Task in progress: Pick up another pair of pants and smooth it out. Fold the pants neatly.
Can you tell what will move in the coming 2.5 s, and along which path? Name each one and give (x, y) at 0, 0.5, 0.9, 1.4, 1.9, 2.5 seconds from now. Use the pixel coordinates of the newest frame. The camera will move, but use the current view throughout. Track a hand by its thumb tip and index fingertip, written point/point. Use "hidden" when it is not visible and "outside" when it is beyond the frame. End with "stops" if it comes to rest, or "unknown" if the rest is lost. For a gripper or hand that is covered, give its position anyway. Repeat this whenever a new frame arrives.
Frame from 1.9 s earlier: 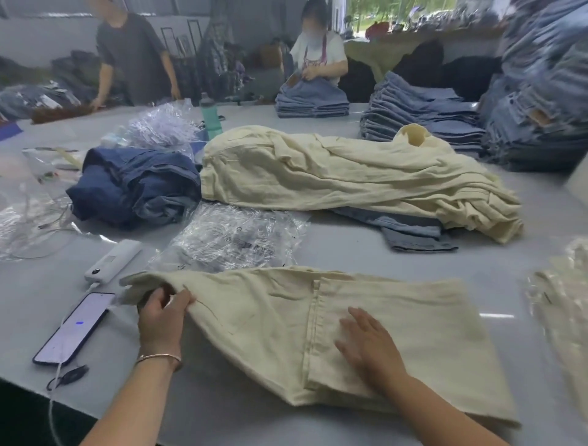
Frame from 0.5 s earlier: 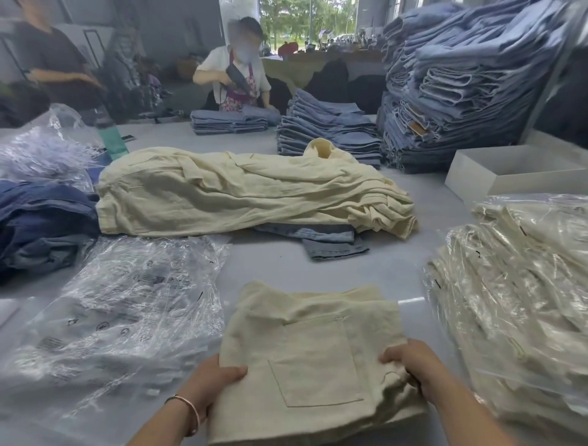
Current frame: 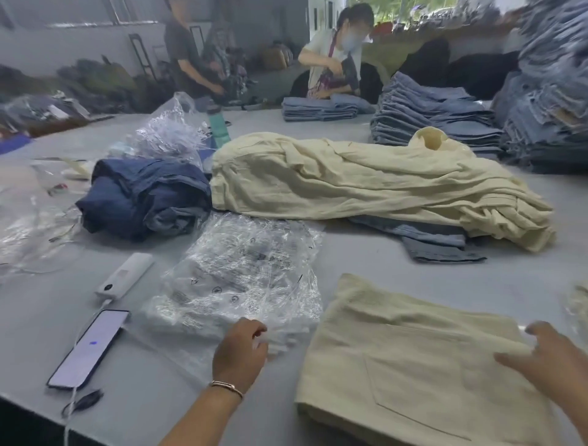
cream pants: (427, 372) (407, 366) (412, 354) (420, 378) (423, 366) (442, 326)
clear plastic bag: (243, 280) (228, 274) (225, 269) (243, 276) (243, 291) (243, 304)
left hand: (263, 339)/(267, 329) (238, 361)/(241, 324) (239, 313)/(246, 309) (286, 312)/(288, 290) (250, 382)/(250, 359) (270, 352)/(264, 355)
right hand: (489, 365)/(519, 348) (387, 321)/(410, 283) (399, 305)/(406, 303) (386, 444)/(390, 336) (404, 379)/(386, 325) (440, 312)/(435, 303)

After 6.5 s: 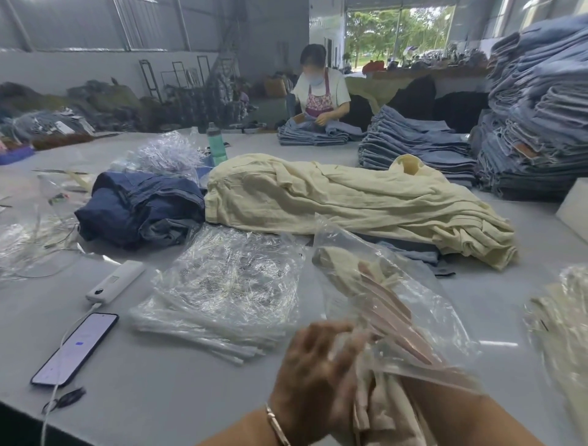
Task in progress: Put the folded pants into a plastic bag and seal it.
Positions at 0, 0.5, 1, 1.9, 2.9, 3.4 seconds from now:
cream pants: hidden hidden (357, 320) (360, 331) (343, 343) (328, 342)
clear plastic bag: (390, 308) (366, 299) (356, 324) (357, 334) (341, 351) (325, 349)
left hand: (354, 377)/(371, 340) (305, 360)/(311, 343) (272, 371)/(275, 369) (263, 360)/(260, 364) (249, 395)/(245, 402) (250, 395)/(243, 402)

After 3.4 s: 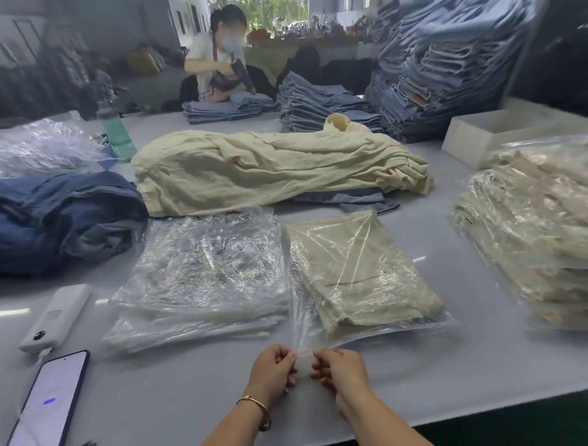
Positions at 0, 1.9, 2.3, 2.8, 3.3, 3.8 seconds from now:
cream pants: (360, 274) (361, 284) (378, 268) outside outside outside
clear plastic bag: (360, 280) (361, 288) (376, 268) outside outside outside
left hand: (293, 354)/(292, 362) (306, 313)/(309, 322) (372, 302)/(367, 316) outside outside (432, 270)/(433, 273)
right hand: (313, 354)/(315, 360) (443, 301)/(461, 302) (403, 298)/(401, 283) outside outside (486, 194)/(475, 181)

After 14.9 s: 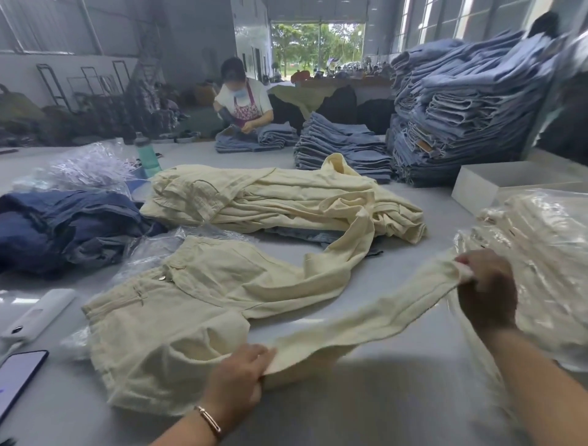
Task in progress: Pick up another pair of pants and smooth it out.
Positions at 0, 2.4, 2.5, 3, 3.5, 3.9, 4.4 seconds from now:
cream pants: (221, 317) (306, 307) (303, 307) (290, 308) (278, 309) (269, 309) (315, 281)
left hand: (260, 384)/(277, 358) (364, 230)/(356, 240) unknown
right hand: (460, 259)/(458, 271) (460, 330)/(476, 344) unknown

